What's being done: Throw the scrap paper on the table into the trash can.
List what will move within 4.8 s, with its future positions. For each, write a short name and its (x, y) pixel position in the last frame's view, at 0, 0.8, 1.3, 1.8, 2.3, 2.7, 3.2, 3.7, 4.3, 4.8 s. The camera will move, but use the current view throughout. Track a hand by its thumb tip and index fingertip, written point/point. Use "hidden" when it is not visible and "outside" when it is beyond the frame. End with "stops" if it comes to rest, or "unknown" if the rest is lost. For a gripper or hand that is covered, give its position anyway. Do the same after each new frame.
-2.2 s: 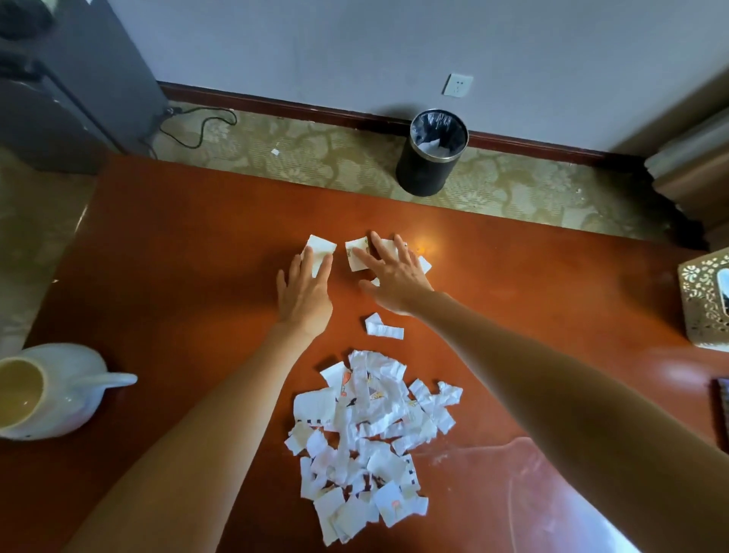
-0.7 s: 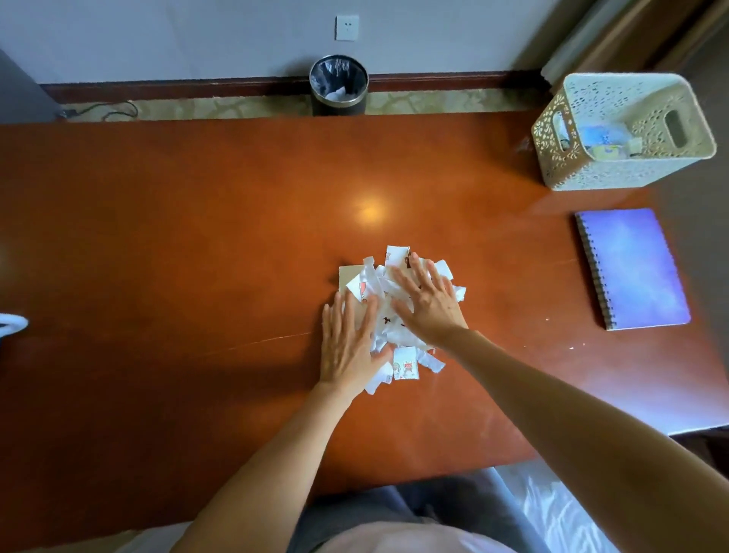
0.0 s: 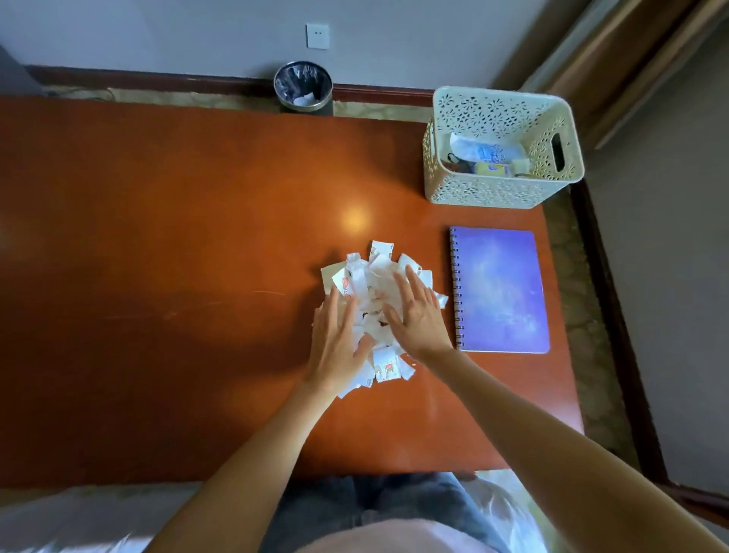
torn white paper scraps: (377, 314) (372, 303) (385, 265) (415, 260) (583, 350) (655, 479) (550, 444) (514, 432) (377, 268) (377, 268)
left hand: (379, 329)/(361, 302) (337, 351)/(337, 331) (352, 300)/(349, 285) (407, 319)/(401, 295) (612, 400)/(607, 383) (658, 474)/(654, 480) (556, 433)/(551, 441) (524, 426)/(518, 420) (551, 428)/(562, 439) (623, 438)/(635, 429)
right hand: (384, 299)/(396, 268) (386, 330)/(391, 325) (434, 285)/(438, 306) (475, 304)/(476, 324) (635, 407)/(641, 439) (662, 478)/(660, 495) (564, 458)/(562, 456) (528, 452)/(531, 443) (560, 452)/(554, 445) (652, 445)/(659, 425)

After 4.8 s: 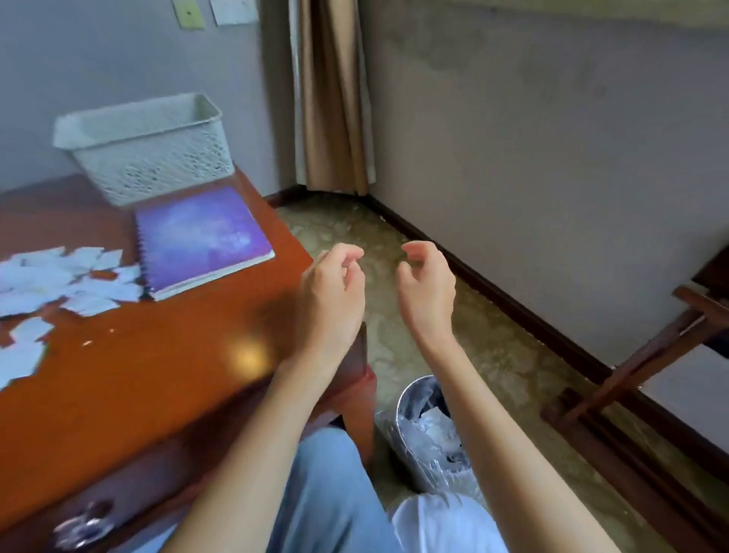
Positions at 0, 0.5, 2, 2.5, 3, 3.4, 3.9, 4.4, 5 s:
torn white paper scraps: (57, 285) (57, 285) (22, 279) (130, 190) (494, 322) (462, 400) (438, 419) (443, 412) (446, 403)
left hand: (347, 260)/(360, 248) (3, 352)/outside outside (73, 168)/(70, 182) (478, 308)/(482, 319) (445, 390)/(450, 394) (428, 405)/(422, 408) (421, 400)/(418, 402) (439, 287)/(447, 291)
right hand: (409, 264)/(405, 245) (78, 319)/(79, 281) (60, 239)/(67, 257) (188, 178)/(192, 209) (513, 307)/(512, 331) (473, 407)/(477, 411) (447, 425)/(446, 433) (456, 428)/(455, 421) (468, 323)/(462, 325)

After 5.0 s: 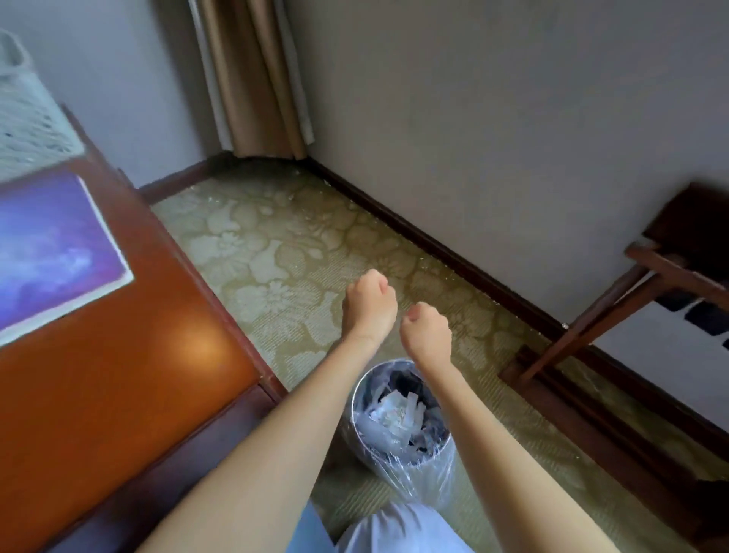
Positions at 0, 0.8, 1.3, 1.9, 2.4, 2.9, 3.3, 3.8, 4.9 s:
torn white paper scraps: (396, 415) outside outside outside outside outside outside (339, 223) (400, 420)
left hand: (377, 284)/(388, 285) outside outside outside outside outside outside (304, 246)/(323, 240) (393, 424)/(384, 410)
right hand: (416, 318)/(410, 319) outside outside outside outside outside outside (347, 242)/(358, 269) (425, 425)/(423, 422)

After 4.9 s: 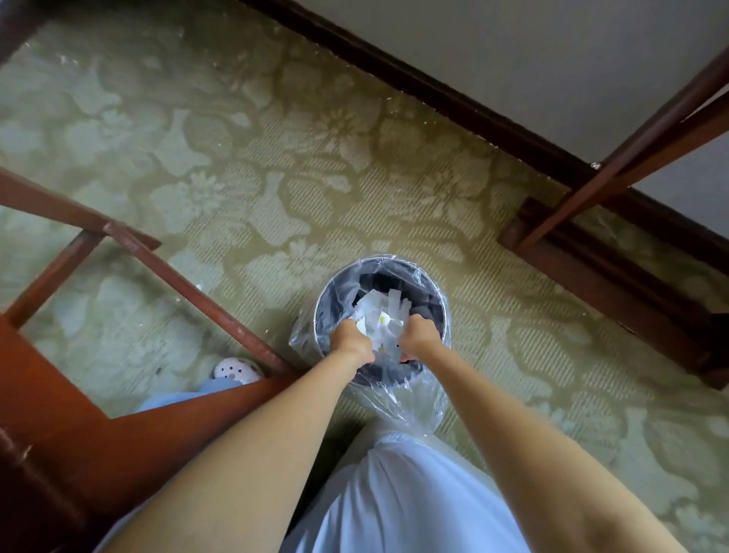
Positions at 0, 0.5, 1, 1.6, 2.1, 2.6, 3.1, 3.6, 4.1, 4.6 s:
torn white paper scraps: (383, 326) (379, 320) (379, 320) (379, 320) hidden hidden hidden hidden hidden (376, 361)
left hand: (369, 352)/(356, 332) (342, 335)/(345, 312) unknown
right hand: (412, 339)/(408, 341) (406, 327)/(400, 311) (90, 161)/(81, 149) unknown

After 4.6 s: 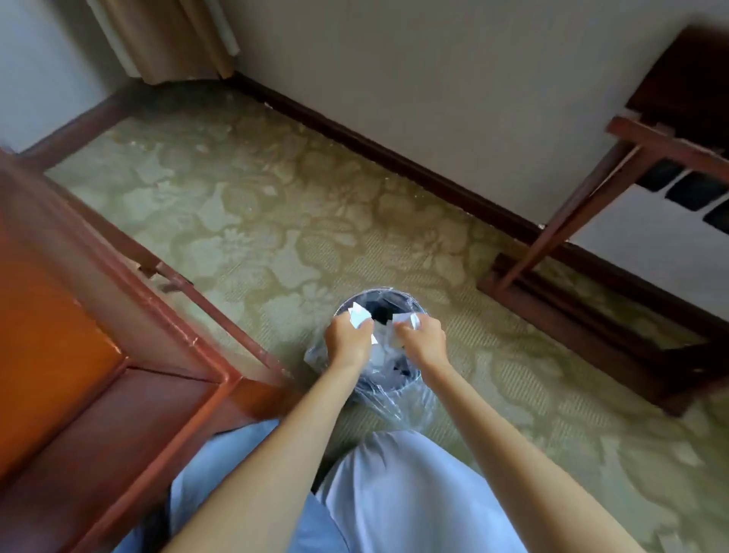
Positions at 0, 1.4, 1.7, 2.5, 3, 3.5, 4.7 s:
torn white paper scraps: (382, 322) (350, 371) (350, 371) outside outside outside outside
left hand: (365, 319)/(363, 326) (324, 221)/(346, 210) outside outside outside outside outside
right hand: (402, 325)/(402, 338) (362, 256)/(359, 258) outside outside outside outside outside

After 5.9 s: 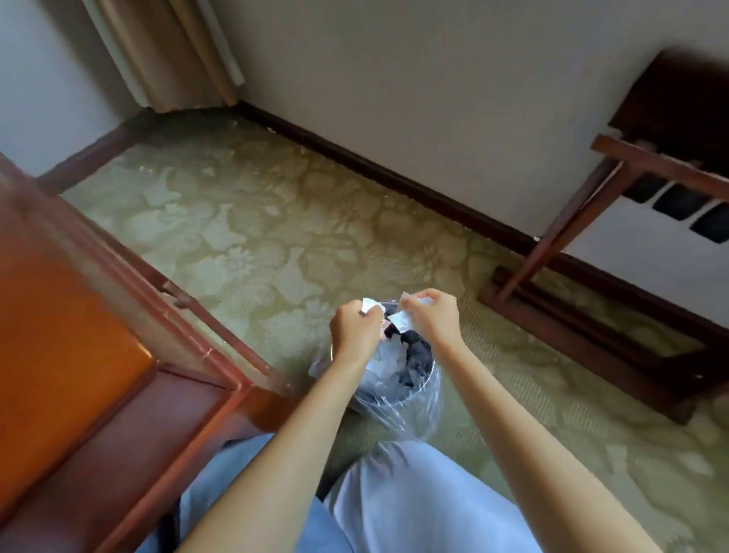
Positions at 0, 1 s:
torn white paper scraps: (386, 312) (379, 347)
left hand: (374, 310)/(376, 324) (360, 349)/(361, 350)
right hand: (404, 295)/(406, 305) (390, 342)/(405, 343)

